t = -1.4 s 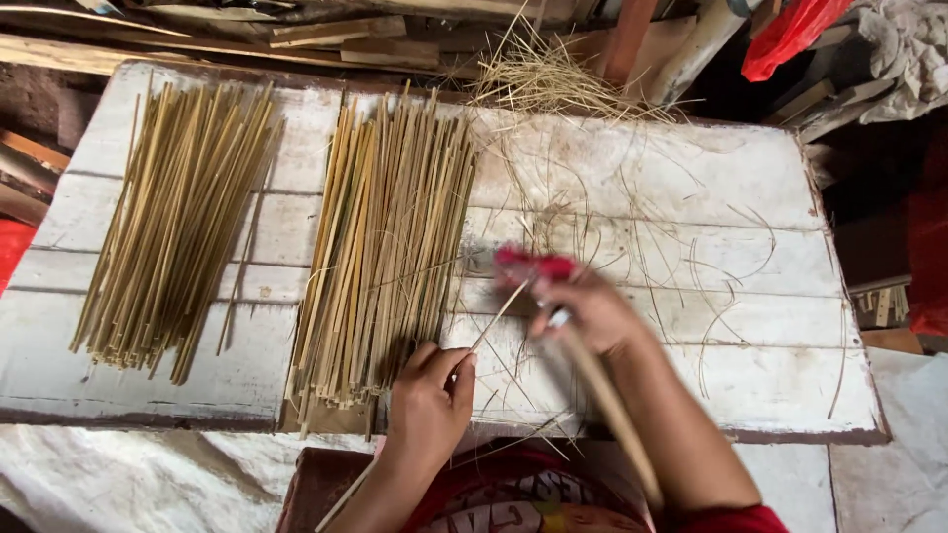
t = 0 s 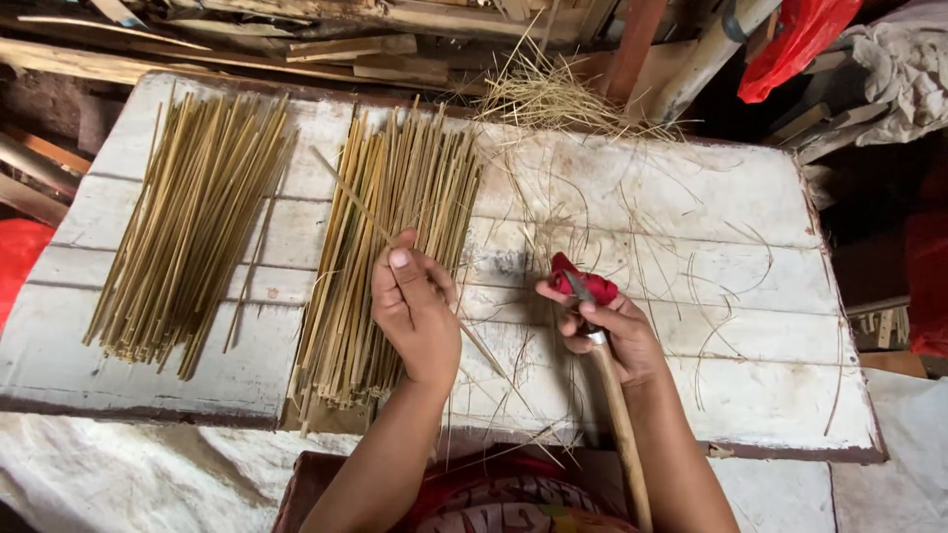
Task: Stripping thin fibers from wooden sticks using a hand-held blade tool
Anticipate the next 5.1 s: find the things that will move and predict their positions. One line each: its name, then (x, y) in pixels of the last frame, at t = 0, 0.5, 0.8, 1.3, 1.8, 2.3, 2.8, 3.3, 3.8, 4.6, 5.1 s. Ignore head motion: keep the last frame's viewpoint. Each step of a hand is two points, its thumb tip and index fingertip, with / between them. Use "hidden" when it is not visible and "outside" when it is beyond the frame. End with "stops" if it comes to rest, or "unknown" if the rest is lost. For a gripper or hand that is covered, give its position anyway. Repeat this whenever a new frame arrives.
knife with long wooden handle: (616, 397) (612, 409) (643, 398) (576, 424) (638, 384) (635, 378) (622, 397) (614, 413) (610, 374) (595, 387) (586, 395)
thin wooden stick: (419, 277) (475, 316) (536, 291) (501, 331) (503, 328) (503, 335) (502, 342) (498, 344) (506, 332) (501, 320) (492, 334)
left hand: (401, 254)/(416, 238) (470, 322)/(476, 318) (419, 322)/(387, 278) (489, 350)/(489, 341) (472, 375)/(475, 371) (470, 385)/(479, 375) (474, 394)/(480, 369) (469, 401)/(481, 386) (477, 384)/(491, 372) (471, 372)/(479, 358) (469, 376)/(474, 363)
right hand: (580, 309)/(569, 279) (581, 307)/(555, 287) (617, 292)/(592, 281) (509, 336)/(498, 325) (592, 266)/(590, 266) (582, 265)/(570, 226) (560, 302)/(569, 305) (559, 318)/(580, 320) (558, 283)/(535, 265) (525, 310)/(508, 296) (522, 312)/(492, 282)

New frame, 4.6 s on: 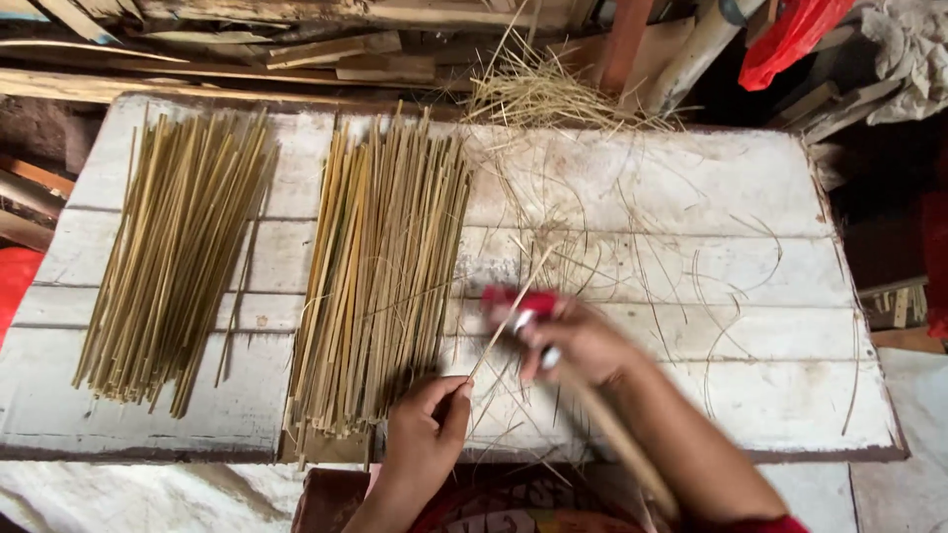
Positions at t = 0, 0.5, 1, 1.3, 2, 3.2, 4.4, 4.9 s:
knife with long wooden handle: (594, 409) (585, 419) (580, 427) (575, 439) (609, 412) (572, 438) (609, 426) (550, 462)
thin wooden stick: (493, 341) (485, 357) (455, 388) (456, 383) (453, 385) (408, 426) (406, 325) (468, 373)
left hand: (465, 396)/(473, 379) (463, 401)/(468, 387) (455, 396)/(455, 394) (460, 387)/(456, 385) (458, 390)/(453, 384) (475, 364)/(476, 344) (430, 318)/(433, 322) (457, 403)/(471, 390)
right hand: (517, 331)/(499, 315) (512, 336)/(481, 302) (506, 345)/(481, 307) (500, 359)/(478, 330) (549, 317)/(533, 306) (506, 357)/(482, 337) (592, 284)/(528, 290) (478, 387)/(454, 377)

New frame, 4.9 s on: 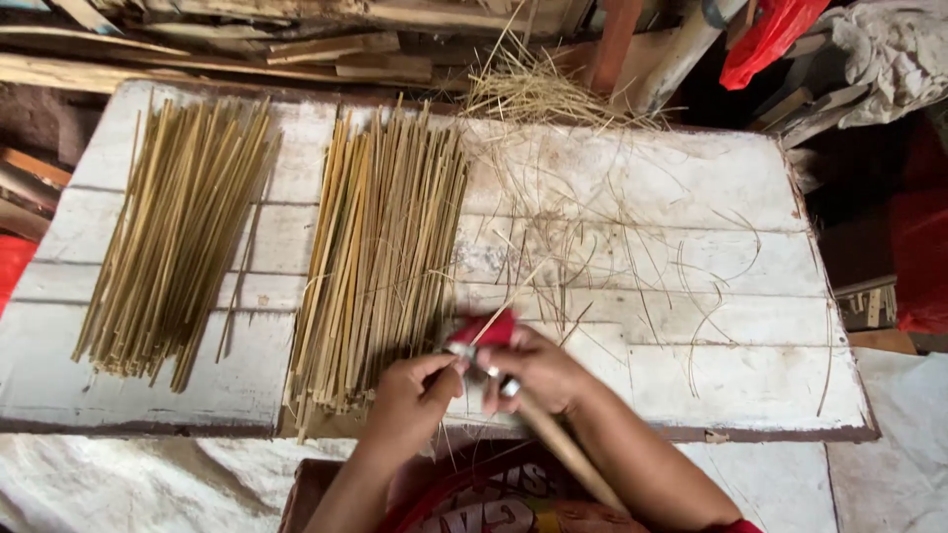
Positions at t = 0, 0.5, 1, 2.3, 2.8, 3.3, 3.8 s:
knife with long wooden handle: (545, 428) (650, 315) (624, 355) (574, 379) (597, 386) (617, 383) (615, 386)
thin wooden stick: (468, 346) (524, 267) (516, 284) (472, 327) (488, 341) (514, 324) (513, 322)
left hand: (457, 374)/(470, 365) (453, 367)/(458, 348) (456, 367)/(463, 347) (470, 345)/(477, 335) (439, 278)/(451, 270) (509, 337)/(507, 334) (509, 308)/(480, 264)
right hand: (478, 357)/(455, 349) (623, 182)/(624, 186) (558, 260)/(554, 251) (526, 288)/(515, 280) (550, 293)/(542, 279) (579, 282)/(572, 265) (576, 285)/(561, 275)

